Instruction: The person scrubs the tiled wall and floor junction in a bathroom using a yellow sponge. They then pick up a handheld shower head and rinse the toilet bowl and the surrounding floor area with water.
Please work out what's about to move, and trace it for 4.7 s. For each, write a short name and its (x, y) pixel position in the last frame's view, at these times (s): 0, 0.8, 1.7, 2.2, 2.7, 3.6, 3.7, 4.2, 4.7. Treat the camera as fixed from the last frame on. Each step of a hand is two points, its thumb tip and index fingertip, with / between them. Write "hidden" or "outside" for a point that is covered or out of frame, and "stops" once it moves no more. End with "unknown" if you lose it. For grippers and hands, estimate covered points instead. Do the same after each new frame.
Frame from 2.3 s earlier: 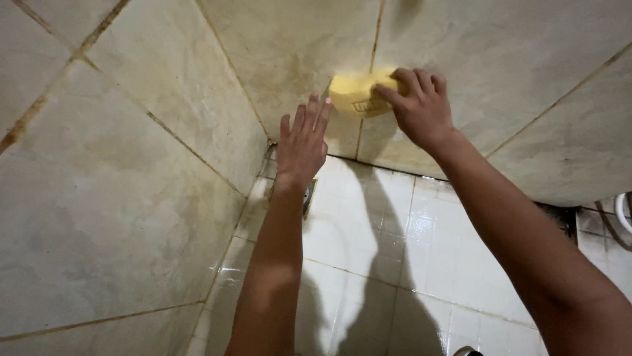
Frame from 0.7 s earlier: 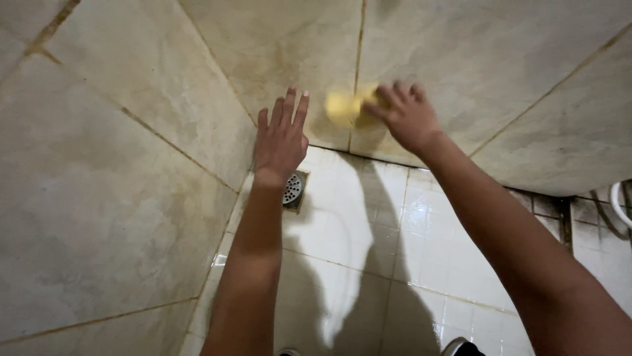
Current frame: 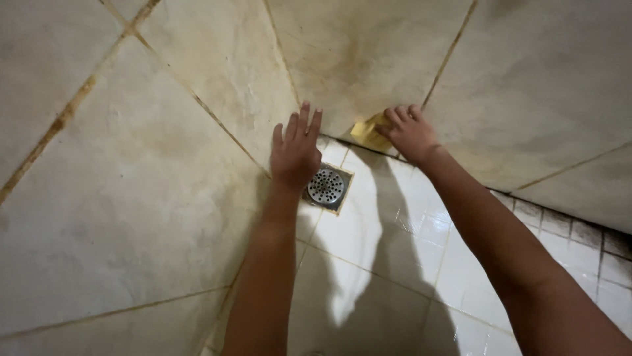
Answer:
yellow sponge: (373, 132) (337, 90) (384, 115) (435, 82) (457, 165) (419, 121) (420, 105) (417, 118) (419, 108)
left hand: (307, 144)/(316, 109) (311, 150)/(317, 119) (338, 147)/(346, 105) (349, 135)/(368, 93) (358, 137)/(375, 98) (356, 143)/(377, 102) (354, 137)/(374, 97) (355, 135)/(375, 95) (350, 135)/(367, 96)
right hand: (395, 135)/(378, 126) (364, 100)/(346, 89) (421, 124)/(395, 112) (472, 92)/(454, 83) (497, 176)/(465, 159) (451, 131)/(430, 119) (456, 119)/(427, 110) (449, 127)/(427, 115) (448, 127)/(430, 110)

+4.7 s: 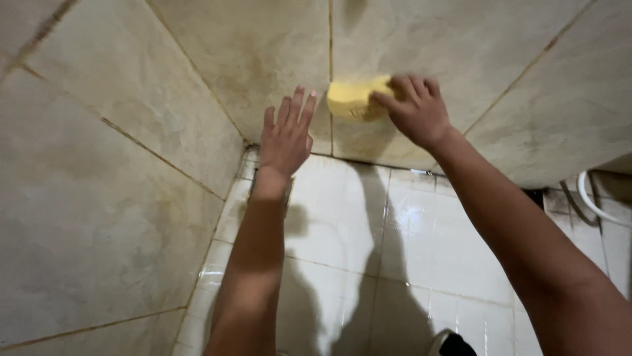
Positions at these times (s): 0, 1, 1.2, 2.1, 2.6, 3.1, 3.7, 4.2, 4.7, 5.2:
yellow sponge: (363, 98) (346, 107) (353, 68) (342, 83) (351, 75) (373, 130) (492, 164) (569, 121) (598, 79) outside
left hand: (303, 133)/(311, 93) (301, 135)/(310, 93) (301, 131)/(312, 90) (304, 132)/(312, 92) (304, 129)/(313, 89) (314, 148)/(315, 108) (438, 162)/(462, 136) (470, 142)/(516, 104) (448, 149)/(482, 110) (436, 140)/(467, 102)
right hand: (394, 112)/(374, 98) (377, 111)/(352, 104) (390, 86)/(363, 77) (371, 94)/(350, 87) (386, 88)/(360, 79) (405, 138)/(380, 127) (516, 186)/(489, 152) (603, 140)/(585, 119) (600, 113)/outside outside

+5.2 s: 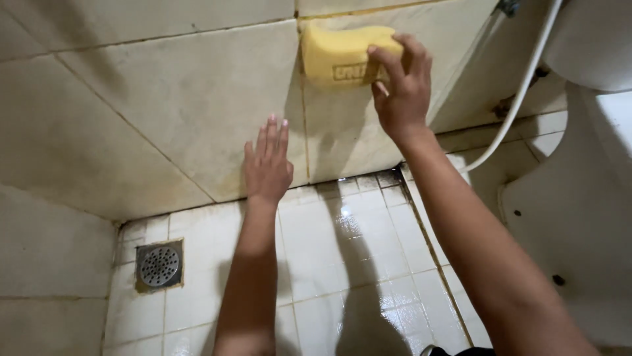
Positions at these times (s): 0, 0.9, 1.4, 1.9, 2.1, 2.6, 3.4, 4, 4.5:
yellow sponge: (352, 56) (354, 109) (376, 100) (374, 91) (367, 78) (359, 65) (329, 123) (337, 116) (377, 127)
left hand: (280, 159)/(282, 121) (294, 157)/(298, 115) (315, 158)/(326, 120) (306, 156)/(316, 116) (304, 154)/(313, 113) (296, 157)/(300, 114) (283, 165)/(278, 124) (314, 156)/(311, 117) (348, 152)/(370, 133)
right hand: (375, 79)/(374, 51) (382, 103)/(368, 101) (408, 95)/(393, 94) (405, 93)/(393, 84) (386, 84)/(384, 73) (384, 83)/(380, 67) (362, 121)/(346, 118) (368, 125)/(355, 108) (409, 143)/(411, 121)

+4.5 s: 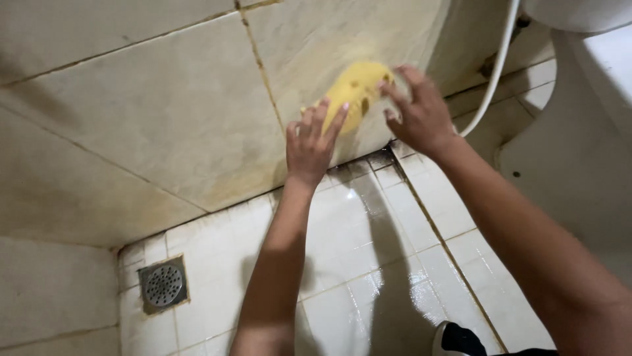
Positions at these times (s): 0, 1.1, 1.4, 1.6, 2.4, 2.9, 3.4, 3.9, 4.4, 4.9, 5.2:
yellow sponge: (351, 97) (374, 122) (387, 107) (389, 108) (299, 143) (255, 142) (242, 167) (241, 178) (253, 180) stops
left hand: (326, 128)/(344, 104) (350, 138)/(369, 118) (360, 138)/(378, 114) (368, 137)/(383, 109) (273, 162)/(292, 142) (240, 164)/(250, 141) (218, 186)/(219, 158) (229, 202)/(218, 161) (236, 190)/(236, 170) (236, 192)/(237, 188) (236, 191)/(239, 187)
right hand: (386, 109)/(382, 85) (450, 115)/(455, 78) (448, 120)/(453, 83) (440, 125)/(442, 91) (345, 141)/(337, 111) (270, 162)/(249, 127) (270, 175)/(241, 148) (265, 181)/(243, 153) (263, 194)/(243, 157) (269, 182)/(264, 174) (272, 177)/(265, 173)

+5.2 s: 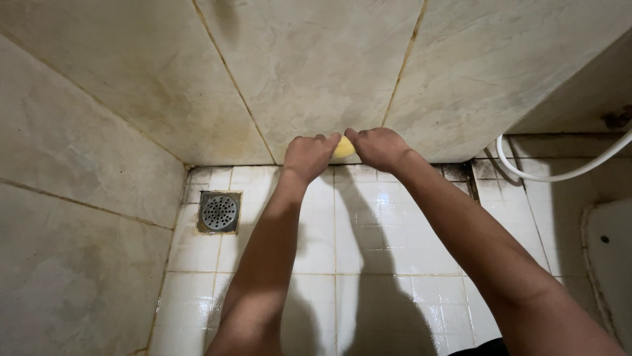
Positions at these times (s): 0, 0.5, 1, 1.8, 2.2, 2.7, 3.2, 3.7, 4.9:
yellow sponge: (343, 147) (342, 146) (345, 151) (351, 149) (352, 141) (350, 149) (352, 146) (352, 146) (356, 139)
left hand: (323, 147)/(327, 144) (323, 155)/(330, 128) (352, 168)/(335, 138) (330, 150)/(342, 123) (333, 137)/(339, 127) (333, 149)/(336, 137) (335, 143)/(337, 139) (335, 141)/(335, 139) (348, 164)/(352, 107)
right hand: (364, 146)/(359, 140) (350, 166)/(341, 115) (358, 155)/(357, 138) (365, 156)/(354, 124) (370, 136)/(355, 119) (356, 161)/(361, 133) (364, 150)/(358, 136) (365, 149)/(365, 142) (369, 148)/(364, 121)

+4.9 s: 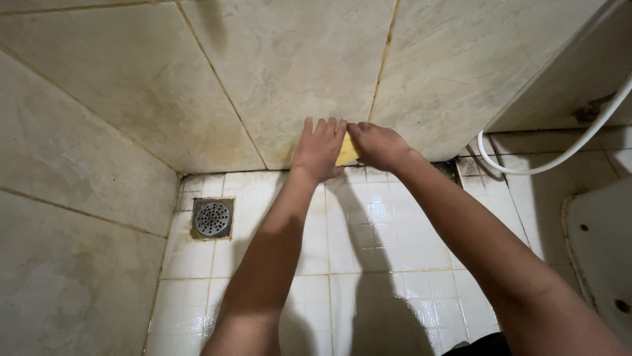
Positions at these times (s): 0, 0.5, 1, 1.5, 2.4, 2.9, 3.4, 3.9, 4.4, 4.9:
yellow sponge: (347, 148) (343, 150) (344, 147) (347, 147) (342, 152) (343, 159) (361, 84) (342, 97) (327, 142) (320, 174)
left hand: (340, 172)/(341, 117) (334, 161)/(340, 131) (351, 185)/(333, 139) (352, 164)/(331, 145) (328, 154)/(326, 153) (339, 173)/(329, 151) (287, 166)/(282, 137) (286, 151)/(295, 122) (275, 155)/(287, 126) (270, 163)/(282, 132)
right hand: (360, 156)/(353, 131) (350, 155)/(352, 132) (353, 152)/(360, 144) (353, 151)/(359, 144) (350, 157)/(354, 153) (353, 169)/(350, 146) (381, 96)/(377, 83) (361, 116)/(351, 103) (347, 151)/(330, 144) (347, 175)/(326, 170)

